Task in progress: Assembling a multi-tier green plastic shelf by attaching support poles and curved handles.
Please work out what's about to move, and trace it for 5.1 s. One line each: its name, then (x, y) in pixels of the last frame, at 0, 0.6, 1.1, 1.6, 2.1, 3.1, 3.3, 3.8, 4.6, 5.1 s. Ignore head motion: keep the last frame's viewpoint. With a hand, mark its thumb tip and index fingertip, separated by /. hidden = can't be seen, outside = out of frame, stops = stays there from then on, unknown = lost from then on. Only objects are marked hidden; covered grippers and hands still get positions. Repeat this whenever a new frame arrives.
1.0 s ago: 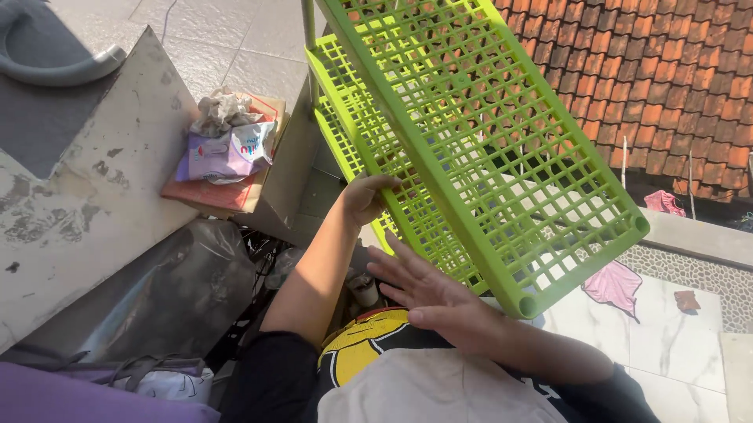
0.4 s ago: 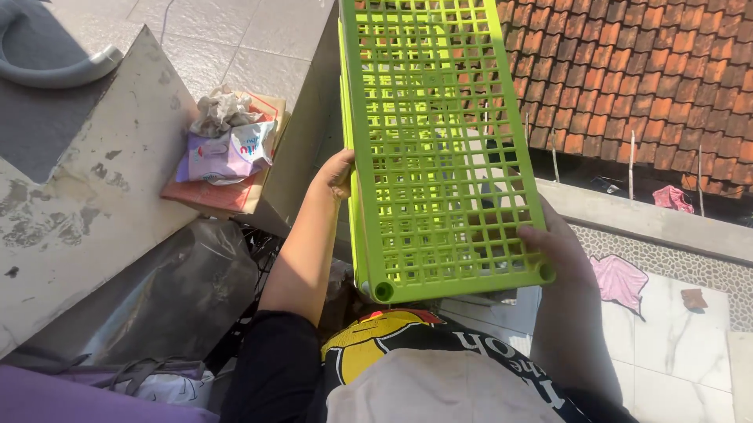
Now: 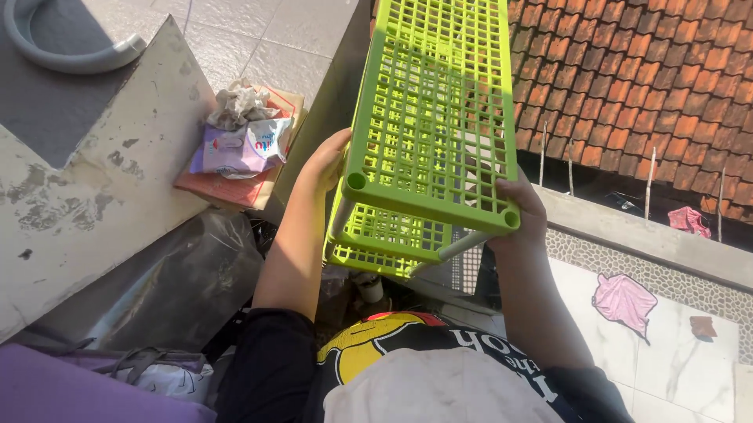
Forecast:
green plastic multi-tier shelf: (433, 106) (412, 74) (413, 63) (395, 47) (406, 60) stops
grey curved handle: (45, 56) (45, 56) (45, 56) (45, 56) outside (273, 108) (348, 116) (385, 125) (371, 128) (377, 132)
left hand: (356, 132)/(372, 135) (310, 169)/(321, 144) (318, 155)/(320, 159) (271, 163)/(264, 153) (178, 206)/(178, 197) (182, 191)/(129, 147) (263, 148)/(262, 119) (313, 144)/(312, 121) (313, 154)/(306, 130) (329, 118)/(332, 119)
right hand: (505, 184)/(488, 145) (450, 144)/(450, 103) (486, 126)/(570, 84) (128, 146)/(87, 104) (65, 82)/(47, 42) (414, 137)/(382, 128) (475, 147)/(445, 125) (449, 162)/(447, 123) (431, 156)/(425, 121) (434, 160)/(425, 124)

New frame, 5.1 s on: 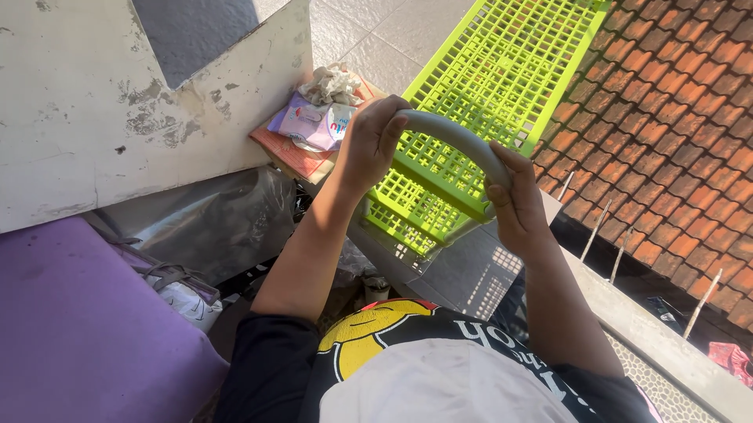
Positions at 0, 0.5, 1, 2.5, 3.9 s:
left hand: (409, 112)/(409, 115) (404, 112)/(404, 106) (407, 116)/(402, 111) (389, 124)/(397, 95) (383, 141)/(387, 111)
right hand: (489, 186)/(493, 150) (488, 182)/(494, 151) (507, 173)/(528, 134) (485, 199)/(500, 161) (479, 207)/(498, 174)

